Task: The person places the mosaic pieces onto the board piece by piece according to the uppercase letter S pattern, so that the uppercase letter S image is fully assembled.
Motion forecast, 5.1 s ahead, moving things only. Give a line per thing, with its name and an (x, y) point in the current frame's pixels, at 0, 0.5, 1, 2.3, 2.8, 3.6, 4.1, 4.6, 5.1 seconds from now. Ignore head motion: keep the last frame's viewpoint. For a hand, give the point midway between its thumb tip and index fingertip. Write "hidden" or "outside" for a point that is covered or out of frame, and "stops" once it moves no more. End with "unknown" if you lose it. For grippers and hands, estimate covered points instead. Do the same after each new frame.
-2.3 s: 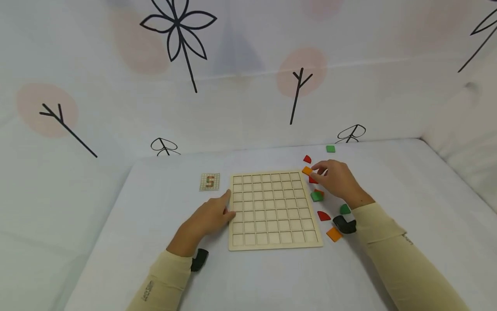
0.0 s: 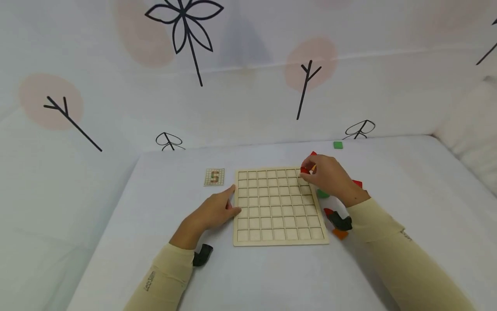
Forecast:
red quarter-circle tile: (304, 171) (285, 167) (282, 178) (281, 181) stops
right hand: (310, 174) (289, 170) (287, 181) (288, 182) (287, 183) (313, 163) (318, 167) (320, 168) (319, 172)

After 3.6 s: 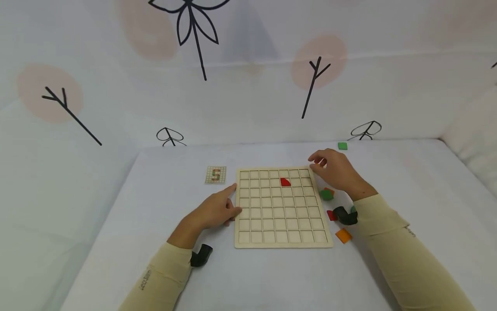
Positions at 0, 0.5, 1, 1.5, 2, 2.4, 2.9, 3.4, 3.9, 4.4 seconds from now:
orange square tile: (318, 168) (318, 168) (318, 167) (318, 171) (318, 172) (318, 172) (316, 168) (299, 167) (278, 163) (275, 174)
right hand: (317, 164) (323, 167) (324, 169) (323, 173) (325, 173) (324, 174) (323, 170) (305, 169) (284, 166) (281, 178)

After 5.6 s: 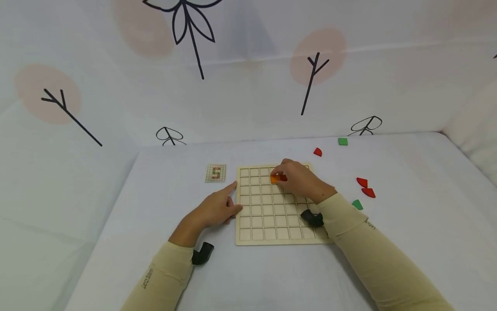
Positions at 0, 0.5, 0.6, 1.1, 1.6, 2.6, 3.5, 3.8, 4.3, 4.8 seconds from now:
red quarter-circle tile: (318, 152) (318, 152) (318, 152) (318, 152) (318, 152) hidden (305, 150) (293, 153) (274, 157) (261, 165)
right hand: (281, 180) (281, 181) (281, 181) (284, 173) (315, 149) (324, 151) (311, 153) (299, 155) (281, 160) (268, 168)

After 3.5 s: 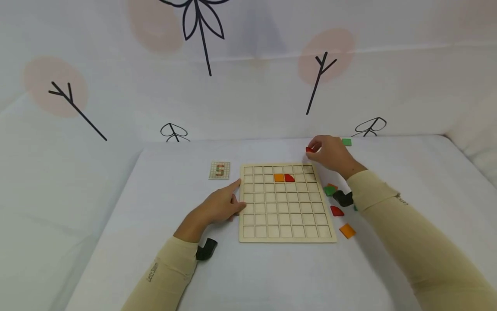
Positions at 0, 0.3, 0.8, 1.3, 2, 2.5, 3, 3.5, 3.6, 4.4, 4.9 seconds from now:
red quarter-circle tile: (310, 149) (299, 152) (280, 155) (267, 163) (268, 177) stops
right hand: (316, 152) (304, 154) (286, 158) (273, 166) (274, 180) (274, 181) (274, 181) (275, 181) (275, 181) (286, 171) (337, 153)

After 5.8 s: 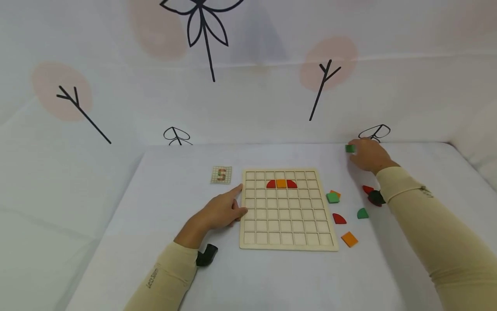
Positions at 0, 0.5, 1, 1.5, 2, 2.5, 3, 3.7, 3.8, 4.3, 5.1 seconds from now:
green square tile: (350, 149) (350, 149) (350, 154) (347, 158) (329, 164) (305, 165) (285, 159) (271, 173) (271, 176) (272, 192) (272, 193)
right hand: (360, 151) (359, 151) (359, 156) (355, 162) (338, 167) (313, 168) (292, 162) (277, 176) (278, 179) (277, 192) (279, 195)

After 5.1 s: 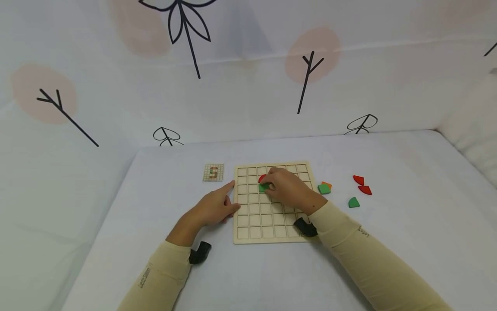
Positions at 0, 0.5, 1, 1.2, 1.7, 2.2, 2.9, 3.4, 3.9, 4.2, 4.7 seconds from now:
green quarter-circle tile: (353, 203) (353, 203) (353, 203) (353, 203) (353, 203) (353, 202) (354, 203) (344, 194) (316, 187) (298, 187) (276, 181)
right hand: (270, 190) (270, 190) (270, 189) (275, 185) (334, 191) (362, 206) (359, 209) (351, 198) (323, 191) (306, 191) (283, 183)

